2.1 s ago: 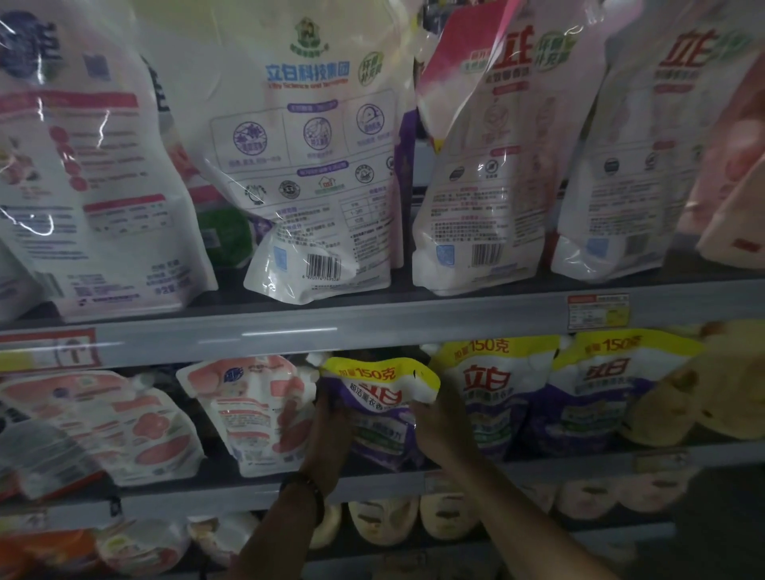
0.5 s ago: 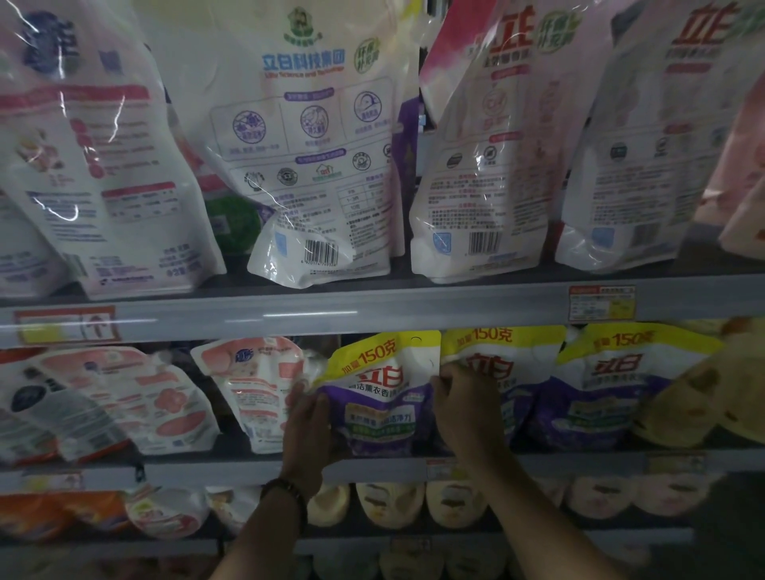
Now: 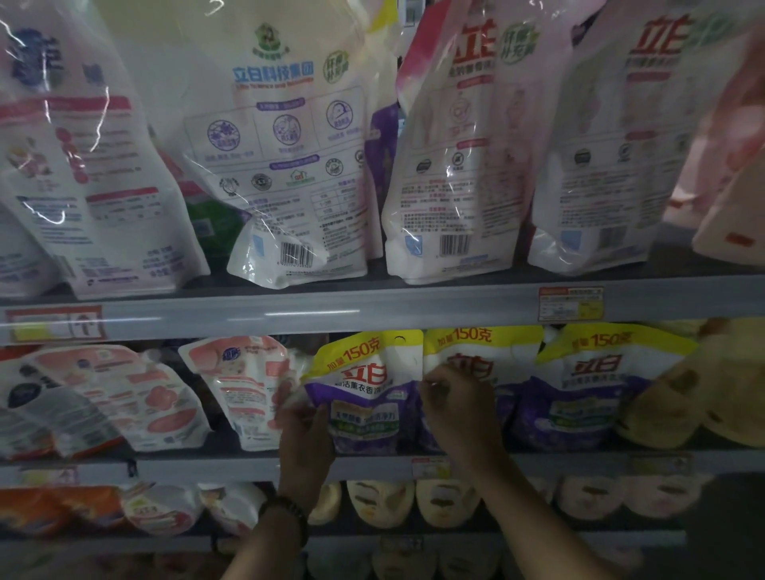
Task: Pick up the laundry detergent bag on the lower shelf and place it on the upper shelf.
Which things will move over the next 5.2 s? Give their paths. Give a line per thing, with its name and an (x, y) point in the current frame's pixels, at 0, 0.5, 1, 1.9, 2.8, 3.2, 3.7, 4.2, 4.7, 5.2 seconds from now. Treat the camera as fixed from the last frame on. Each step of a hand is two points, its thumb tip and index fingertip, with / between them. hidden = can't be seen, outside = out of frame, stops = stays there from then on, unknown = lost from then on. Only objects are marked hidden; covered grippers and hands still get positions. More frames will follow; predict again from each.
pink Liby detergent pouch: (622, 132) (622, 132) (622, 132) (622, 132) (657, 139) (719, 101) outside (743, 141) (714, 152) (725, 141)
left hand: (326, 403)/(331, 402) (378, 408)/(383, 414) (438, 376)/(448, 395) (583, 171)/(570, 124) (603, 122)/(589, 172) (649, 97)/(661, 106) (748, 138)/outside (658, 168)/(722, 140) (597, 162)/(634, 159) (590, 158)/(606, 173)
right hand: (423, 380)/(423, 388) (443, 391)/(439, 397) (499, 378)/(492, 384) (683, 187)/(719, 141) (652, 192)/(669, 137) (729, 123)/(726, 69) outside outside/(743, 100) outside outside

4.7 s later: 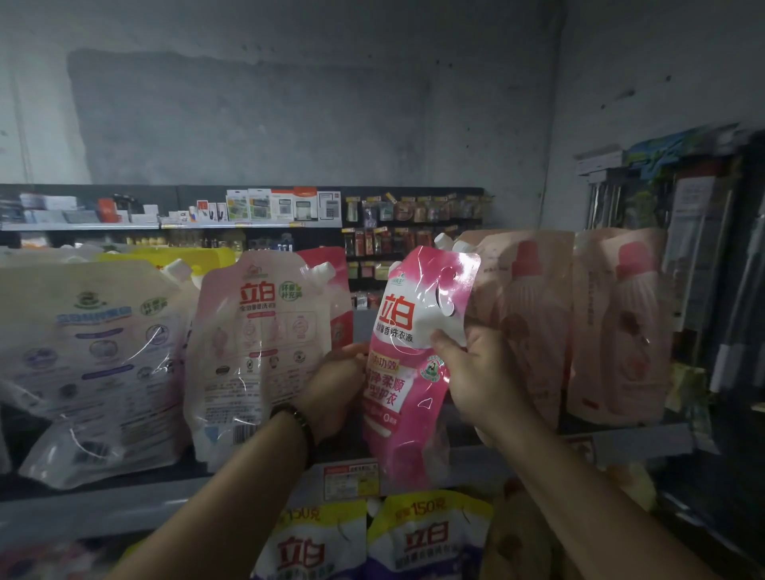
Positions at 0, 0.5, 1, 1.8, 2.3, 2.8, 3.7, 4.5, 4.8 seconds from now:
pink Liby detergent pouch: (414, 361) (417, 354) (403, 343) (414, 352) (407, 351) stops
pink Liby detergent pouch: (257, 356) (257, 356) (257, 356) (257, 356) (257, 356) (257, 356) (261, 353) (247, 344) (229, 362)
left hand: (365, 360)/(389, 357) (360, 356)/(370, 367) (321, 365)/(338, 354) (338, 383)/(353, 366) (349, 371)/(353, 362) (282, 369)/(288, 365) (208, 346)/(222, 369) (185, 349)/(196, 378) (191, 377)/(210, 385)
right hand: (436, 328)/(422, 320) (453, 315)/(440, 316) (447, 312)/(461, 331) (483, 312)/(489, 306) (470, 318)/(480, 308) (377, 356)/(379, 354) (256, 403)/(276, 349) (196, 403)/(208, 359) (170, 414)/(191, 373)

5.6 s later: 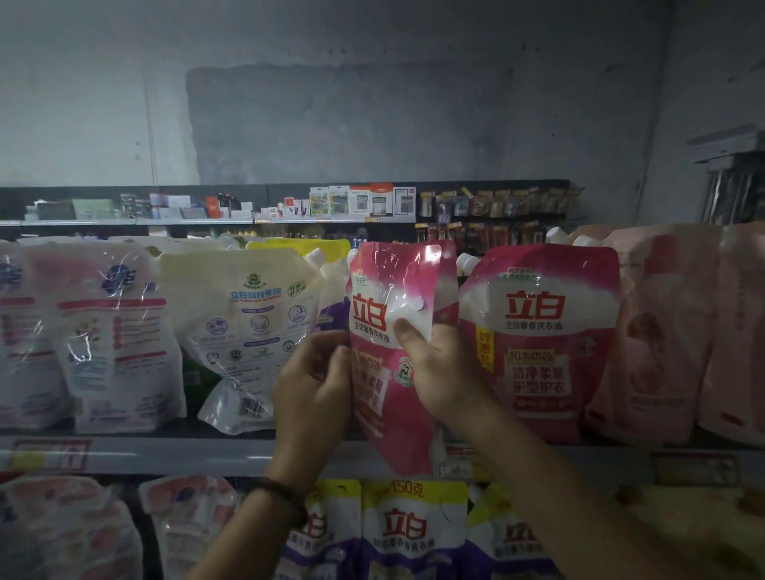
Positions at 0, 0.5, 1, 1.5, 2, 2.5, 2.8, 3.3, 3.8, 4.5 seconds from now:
pink Liby detergent pouch: (394, 353) (396, 353) (406, 338) (403, 332) (406, 337) stops
left hand: (342, 345)/(353, 334) (345, 349)/(371, 338) (350, 342)/(365, 349) (342, 340)/(353, 340) (344, 344)/(347, 343) (347, 347)/(351, 347) (345, 350)/(351, 351) (338, 353)/(351, 349) (265, 367)/(273, 371) (207, 356)/(188, 348)
right hand: (395, 313)/(392, 342) (406, 310)/(399, 339) (431, 294)/(434, 331) (438, 294)/(469, 327) (445, 309)/(477, 336) (457, 304)/(477, 299) (468, 298)/(488, 280) (479, 305)/(502, 284) (367, 332)/(368, 324) (287, 351)/(297, 334)

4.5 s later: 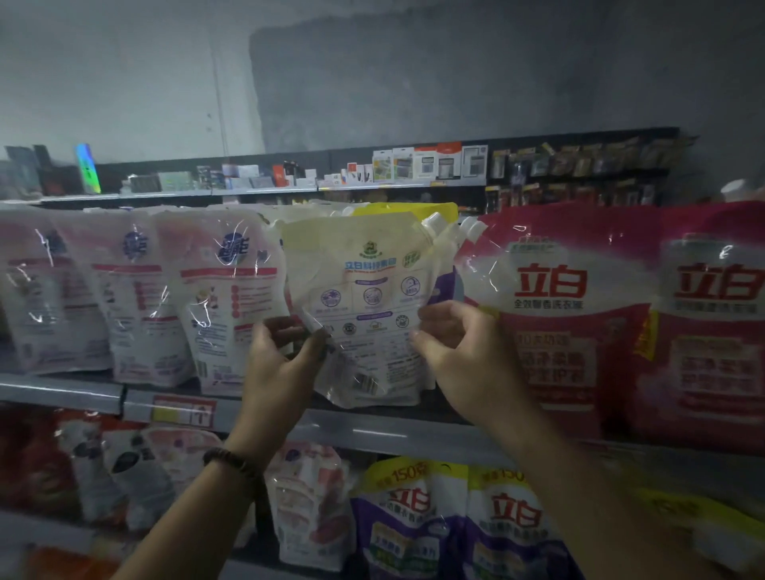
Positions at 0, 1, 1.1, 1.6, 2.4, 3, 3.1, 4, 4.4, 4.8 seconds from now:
large purple and yellow detergent pouch: (365, 305) (360, 303) (360, 302) (378, 298) (373, 311) (374, 320) (376, 319) (379, 299) (368, 296) (371, 306)
left hand: (324, 329)/(303, 320) (315, 302)/(325, 327) (318, 300)/(323, 329) (331, 302)/(338, 312) (355, 314)/(367, 316) (346, 300)/(363, 302) (349, 300)/(369, 310) (333, 313)/(344, 314) (323, 303)/(319, 296) (335, 317)/(315, 321)
right hand: (412, 328)/(419, 309) (362, 309)/(372, 294) (356, 309)/(372, 293) (319, 277)/(359, 272) (373, 246)/(372, 256) (403, 227)/(402, 243) (404, 226)/(404, 247) (421, 223)/(418, 230) (427, 227)/(429, 238) (427, 251)/(432, 257)

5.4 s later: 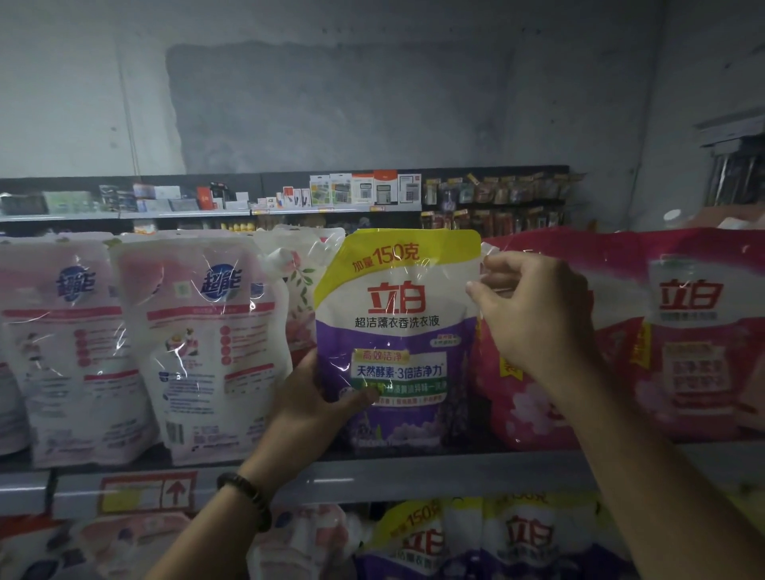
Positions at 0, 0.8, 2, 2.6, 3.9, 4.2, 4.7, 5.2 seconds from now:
white and green floral detergent pouch: (209, 344) (209, 344) (209, 344) (209, 344) (202, 348) (188, 345) (174, 360) (190, 368)
left hand: (376, 391)/(358, 358) (376, 391)/(365, 360) (177, 396)/(168, 388) (171, 386)/(144, 356) (139, 349)/(141, 376) (118, 337)/(129, 364) (143, 380)/(157, 388) (190, 432)/(195, 402)
right hand: (471, 285)/(485, 256) (455, 311)/(476, 286) (265, 373)/(263, 357) (231, 382)/(241, 359) (190, 400)/(206, 373) (171, 403)/(198, 357) (90, 376)/(163, 342) (185, 350)/(202, 339)

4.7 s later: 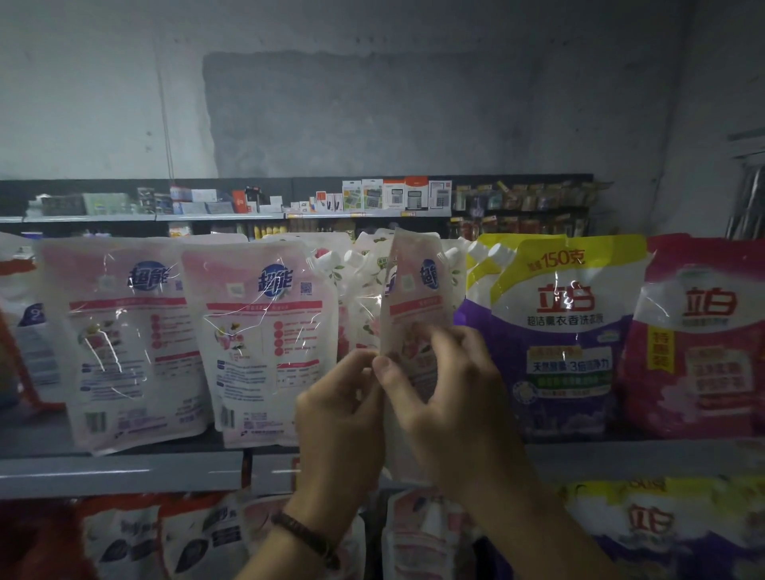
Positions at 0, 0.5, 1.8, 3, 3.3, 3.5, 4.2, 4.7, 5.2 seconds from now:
white and green floral detergent pouch: (416, 347) (437, 353) (427, 328) (421, 341) stops
left hand: (381, 365)/(389, 372) (450, 409)/(453, 382) (367, 362)/(361, 362) (365, 369)/(361, 381) (372, 367)/(366, 380) (371, 367)/(369, 373) (324, 385)/(327, 368) (230, 369)/(213, 347) (221, 350)/(226, 349)
right hand: (382, 358)/(405, 331) (427, 338)/(440, 329) (473, 290)/(472, 284) (494, 319)/(502, 296) (488, 317)/(502, 295) (479, 325)/(504, 300) (368, 354)/(375, 341) (285, 372)/(299, 346) (282, 376)/(300, 336)

